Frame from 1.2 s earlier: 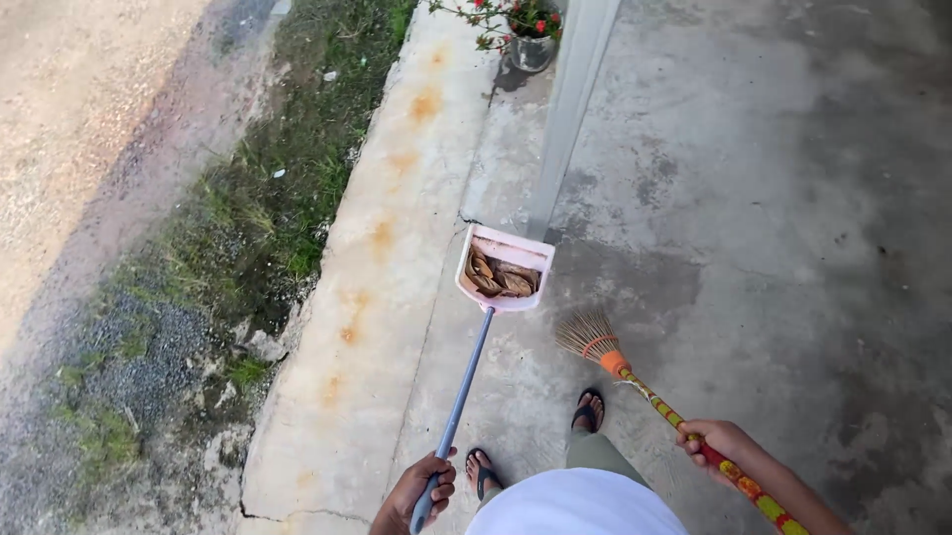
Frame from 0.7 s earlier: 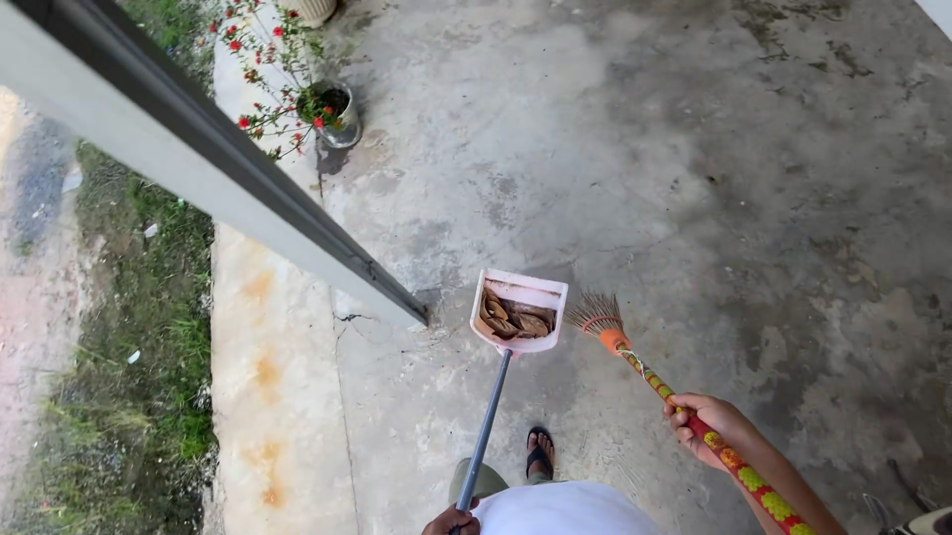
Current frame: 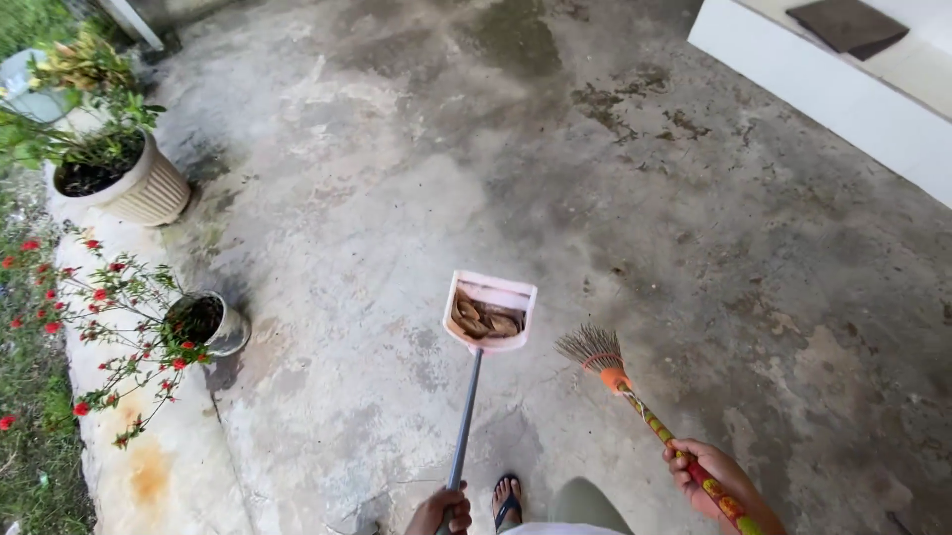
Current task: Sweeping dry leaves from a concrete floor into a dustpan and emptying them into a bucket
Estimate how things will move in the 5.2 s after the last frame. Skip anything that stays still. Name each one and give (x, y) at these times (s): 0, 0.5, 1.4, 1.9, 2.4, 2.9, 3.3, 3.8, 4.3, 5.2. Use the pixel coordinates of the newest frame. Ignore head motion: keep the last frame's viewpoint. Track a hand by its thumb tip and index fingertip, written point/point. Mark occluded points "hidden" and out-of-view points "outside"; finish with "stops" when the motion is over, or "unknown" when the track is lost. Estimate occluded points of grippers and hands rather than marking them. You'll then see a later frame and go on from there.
pink long-handled dustpan: (485, 330) (543, 175) outside outside outside outside outside outside outside outside
stick broom with orange collar and patterned handle: (649, 418) (658, 249) (643, 51) outside outside outside outside outside outside outside
bunch of dry brown leaves: (485, 318) (543, 165) outside outside outside outside outside outside outside outside
left hand: (465, 494)/(466, 489) (525, 282)/(525, 280) (549, 44)/(548, 46) outside outside outside outside outside outside outside
right hand: (676, 446)/(667, 445) (678, 264)/(673, 266) (658, 57)/(652, 63) outside outside outside outside outside outside outside

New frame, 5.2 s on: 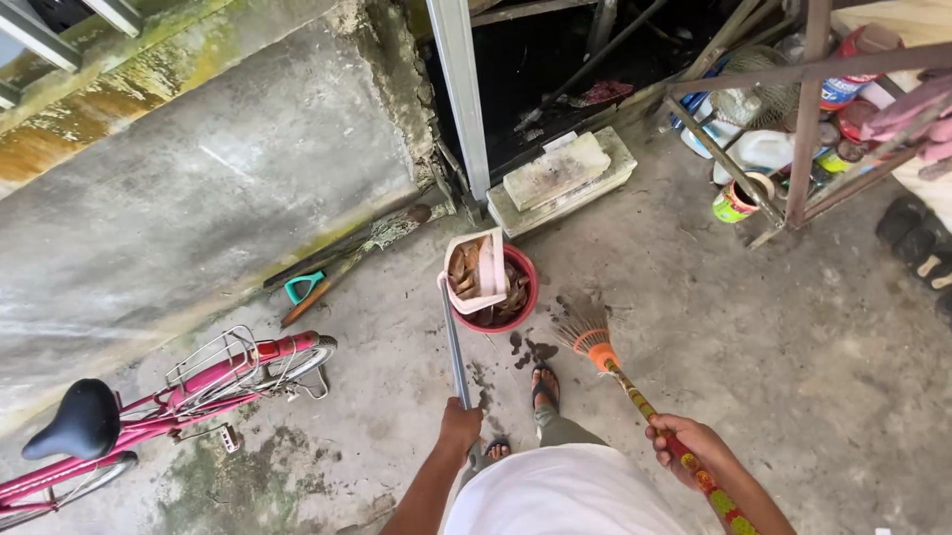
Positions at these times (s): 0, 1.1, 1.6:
pink long-handled dustpan: (466, 278) (477, 232) (467, 242)
stick broom with orange collar and patterned handle: (638, 398) (641, 339) (631, 338)
left hand: (478, 414)/(469, 408) (468, 452)/(454, 417) (474, 451)/(461, 429)
right hand: (654, 422)/(648, 421) (656, 354)/(649, 354) (649, 349)/(644, 355)

